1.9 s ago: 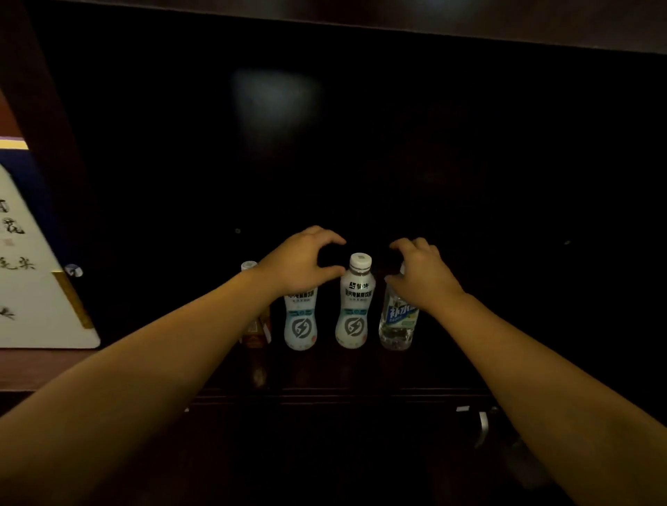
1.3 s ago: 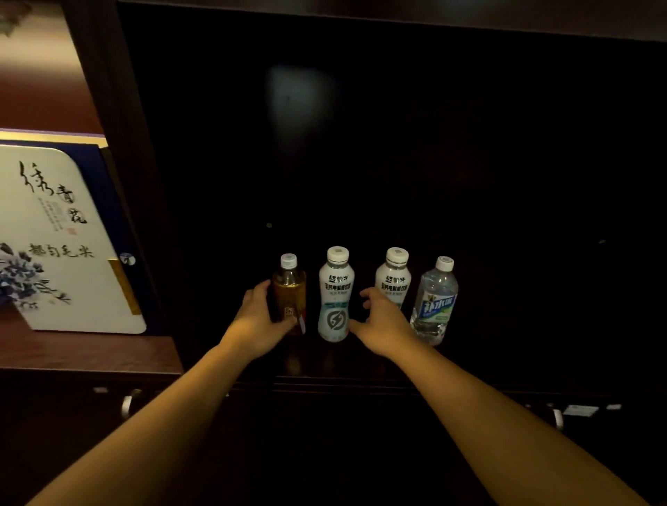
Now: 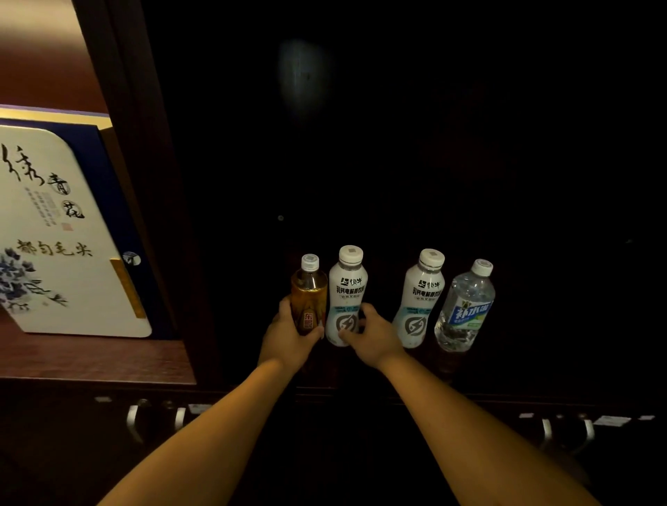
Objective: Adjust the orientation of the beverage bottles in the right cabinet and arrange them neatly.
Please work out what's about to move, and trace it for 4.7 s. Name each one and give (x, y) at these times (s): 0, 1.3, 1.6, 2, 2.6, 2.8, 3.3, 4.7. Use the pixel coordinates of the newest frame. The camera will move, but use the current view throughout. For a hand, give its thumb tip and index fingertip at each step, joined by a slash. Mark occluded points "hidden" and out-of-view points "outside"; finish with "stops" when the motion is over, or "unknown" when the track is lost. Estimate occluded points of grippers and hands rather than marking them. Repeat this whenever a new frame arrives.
amber tea bottle: (308, 297) (290, 300) (290, 300) (290, 300) (290, 300) (290, 300) (290, 300) (297, 299)
white electrolyte drink bottle: (420, 298) (420, 298) (420, 300) (420, 297) (414, 298) (405, 298) (386, 298) (376, 301)
clear bottle with blue label: (466, 308) (466, 308) (466, 308) (467, 307) (446, 306) (439, 305) (421, 305) (406, 305)
left hand: (323, 326)/(295, 296) (417, 362)/(390, 322) (426, 340)/(386, 302) (428, 335)/(391, 299) (414, 326)/(398, 309) (407, 328)/(391, 309) (395, 335)/(372, 320) (328, 331)/(278, 298)
right hand: (342, 331)/(351, 309) (424, 348)/(428, 350) (453, 341)/(481, 332) (451, 340)/(469, 310) (438, 336)/(452, 307) (430, 335)/(445, 307) (414, 336)/(428, 307) (398, 334)/(413, 306)

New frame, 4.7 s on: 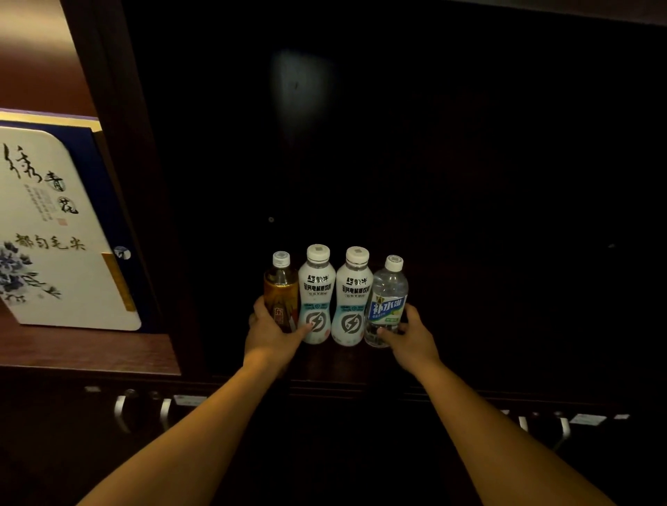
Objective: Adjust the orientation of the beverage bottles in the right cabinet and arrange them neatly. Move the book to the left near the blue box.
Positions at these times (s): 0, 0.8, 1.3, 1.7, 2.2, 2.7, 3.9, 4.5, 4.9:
clear bottle with blue label: (387, 303) (391, 319) (391, 319) (391, 319) (391, 319) (391, 319) hidden hidden hidden
white and blue book-shaped box: (57, 225) (57, 225) (57, 225) (57, 225) (58, 225) (52, 221) outside (15, 215) (16, 216)
left hand: (310, 327)/(264, 294) (227, 370)/(224, 354) outside outside (6, 261)/outside outside outside outside outside
right hand: (378, 330)/(394, 304) (308, 352)/(318, 356) (61, 357)/(83, 334) (66, 290)/(132, 253) (88, 263)/(140, 240) (78, 260)/(121, 244) (25, 252)/(67, 233) (11, 261)/(64, 222) (13, 260)/(66, 223)

